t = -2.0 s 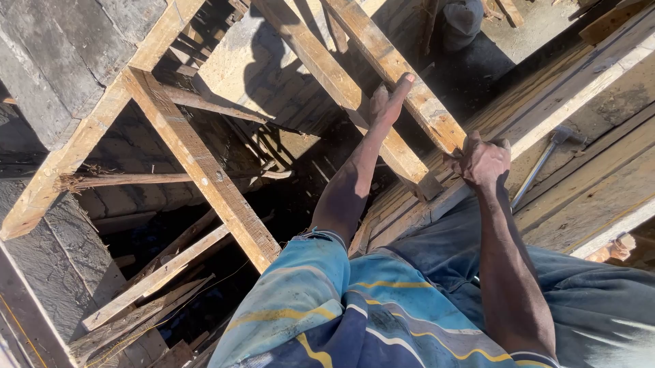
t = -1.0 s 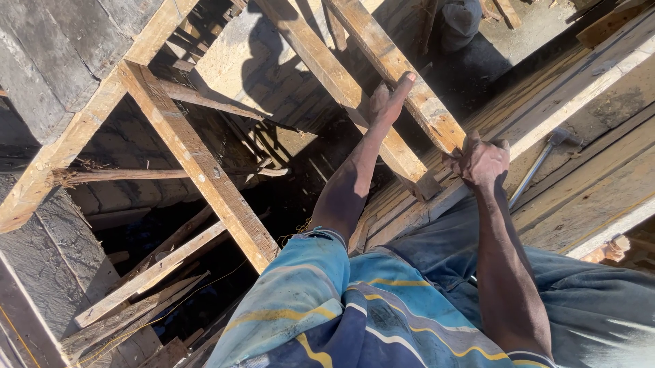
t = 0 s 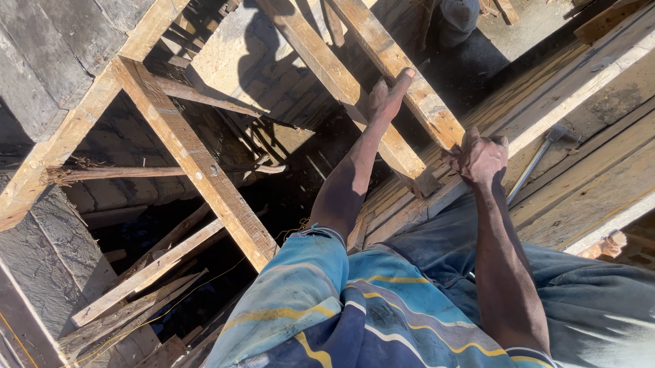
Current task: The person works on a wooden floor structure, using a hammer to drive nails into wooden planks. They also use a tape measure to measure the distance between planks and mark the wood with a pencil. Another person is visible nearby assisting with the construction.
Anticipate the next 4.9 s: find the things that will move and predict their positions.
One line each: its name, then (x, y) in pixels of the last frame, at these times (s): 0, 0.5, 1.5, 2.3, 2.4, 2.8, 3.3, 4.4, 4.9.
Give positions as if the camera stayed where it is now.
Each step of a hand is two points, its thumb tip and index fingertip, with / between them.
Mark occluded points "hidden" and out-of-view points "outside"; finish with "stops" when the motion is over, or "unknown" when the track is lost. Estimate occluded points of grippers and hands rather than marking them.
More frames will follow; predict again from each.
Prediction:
left hand: (413, 74)/(397, 87) (413, 74)/(395, 85) (412, 72)/(396, 85) (411, 74)/(393, 86) (410, 74)/(392, 87) (411, 75)/(392, 86) (408, 68)/(386, 88) (422, 90)/(387, 102) (417, 86)/(385, 98)
right hand: (452, 152)/(463, 143) (467, 146)/(468, 144) (468, 145)/(476, 139) (459, 150)/(463, 143) (456, 153)/(463, 142) (454, 150)/(460, 139) (462, 148)/(465, 142) (430, 150)/(442, 144) (419, 147)/(431, 141)

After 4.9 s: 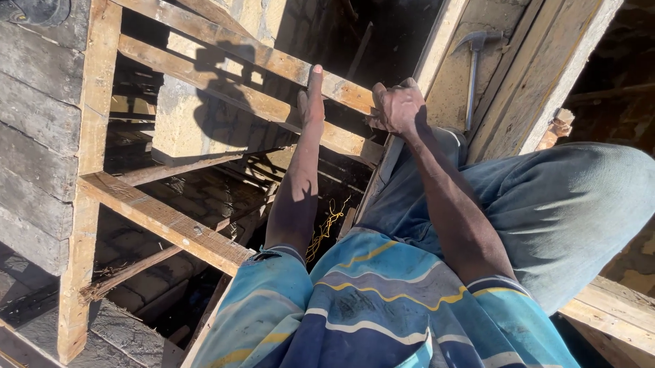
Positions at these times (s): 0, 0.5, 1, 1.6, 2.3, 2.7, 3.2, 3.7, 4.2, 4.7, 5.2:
right hand: (375, 116)/(383, 104) (442, 62)/(438, 66) (446, 108)/(438, 112) (444, 105)/(436, 109) (443, 105)/(436, 108) (442, 105)/(435, 108) (444, 102)/(441, 111) (446, 100)/(442, 107) (444, 101)/(440, 105) stops

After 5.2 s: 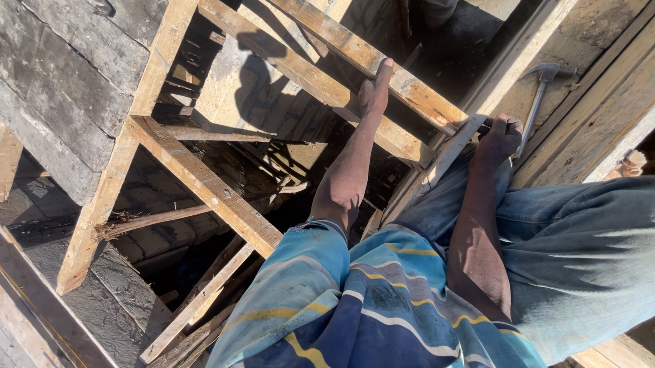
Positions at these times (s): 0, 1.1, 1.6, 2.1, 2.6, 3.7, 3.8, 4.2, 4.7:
left hand: (387, 62)/(381, 85) (387, 62)/(382, 86) (386, 62)/(381, 86) (385, 58)/(378, 84) (386, 60)/(372, 86) (384, 72)/(356, 91) (381, 72)/(363, 91) (333, 84)/(345, 93) (320, 59)/(341, 58)
right hand: (504, 117)/(495, 119) (502, 116)/(496, 121) (501, 117)/(496, 121) (499, 113)/(495, 124) (493, 118)/(490, 121) (527, 126)/(526, 125) (530, 124)/(529, 124) (555, 91)/(545, 93) (561, 68)/(557, 71)

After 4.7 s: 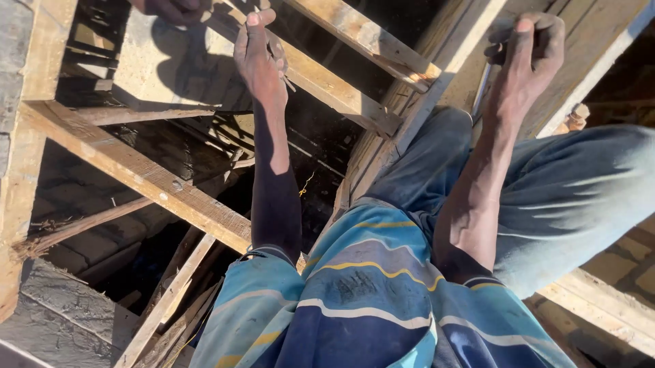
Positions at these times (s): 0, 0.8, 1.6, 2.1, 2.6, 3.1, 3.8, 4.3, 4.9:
steel claw hammer: (482, 90) hidden (477, 56) (471, 62) (490, 52) (526, 32) (554, 32) (535, 43) (544, 26)
steel nail: (257, 12) (474, 69) (482, 15) hidden hidden hidden hidden hidden hidden
left hand: (262, 22)/(287, 20) (464, 84)/(458, 87) (463, 36)/(465, 37) (455, 24)/(461, 20) (470, 15)/(470, 12) (458, 42)/(457, 34) (454, 47)/(453, 44) (467, 25)/(457, 25) (461, 22)/(450, 32)
right hand: (523, 31)/(516, 33) (504, 51)/(499, 64) (467, 75)/(463, 80) (463, 85)/(477, 81) unknown

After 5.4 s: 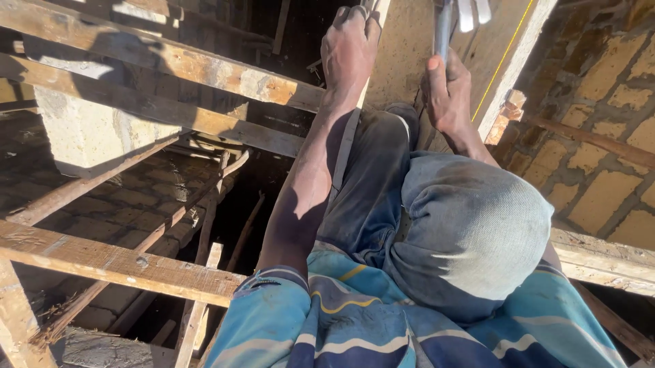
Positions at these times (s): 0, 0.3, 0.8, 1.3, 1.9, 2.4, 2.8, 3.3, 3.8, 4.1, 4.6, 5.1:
steel claw hammer: (444, 29) outside (395, 22) stops
tape measure with red button: hidden outside outside (260, 128) (379, 200) outside (474, 254) (346, 86) outside outside (243, 112) (252, 205)
left hand: (371, 14)/(369, 22) (364, 21)/(361, 31) (28, 141)/(40, 102) (255, 160)/(251, 144) (385, 224)/(369, 207) unknown
right hand: (432, 54)/(433, 75) (457, 29)/(457, 42) outside (296, 216)/(241, 183) (371, 237)/(396, 204) (525, 194)/(537, 178) (467, 204)/(452, 216) (326, 53)/(339, 69) outside outside outside outside

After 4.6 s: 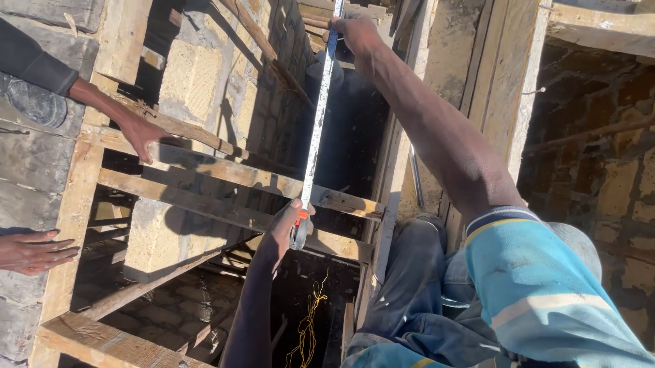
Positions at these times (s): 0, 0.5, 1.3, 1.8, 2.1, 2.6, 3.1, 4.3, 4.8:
tape measure with red button: (300, 228) (296, 313) (330, 168) (339, 5) outside outside (315, 7) (289, 205) (294, 211)
left hand: (301, 202)/(313, 218) (308, 270)/(309, 289) (333, 136)/(341, 155) outside outside outside outside (292, 191)/(293, 193) (293, 199)/(305, 206)
right hand: (336, 20)/(327, 28) (369, 52)/(366, 51) (337, 85)/(332, 92) (357, 92)/(346, 99) (367, 95)/(355, 103) (372, 94)/(359, 101) (381, 85)/(366, 92) (372, 182)/(375, 177) (365, 202)/(367, 179)

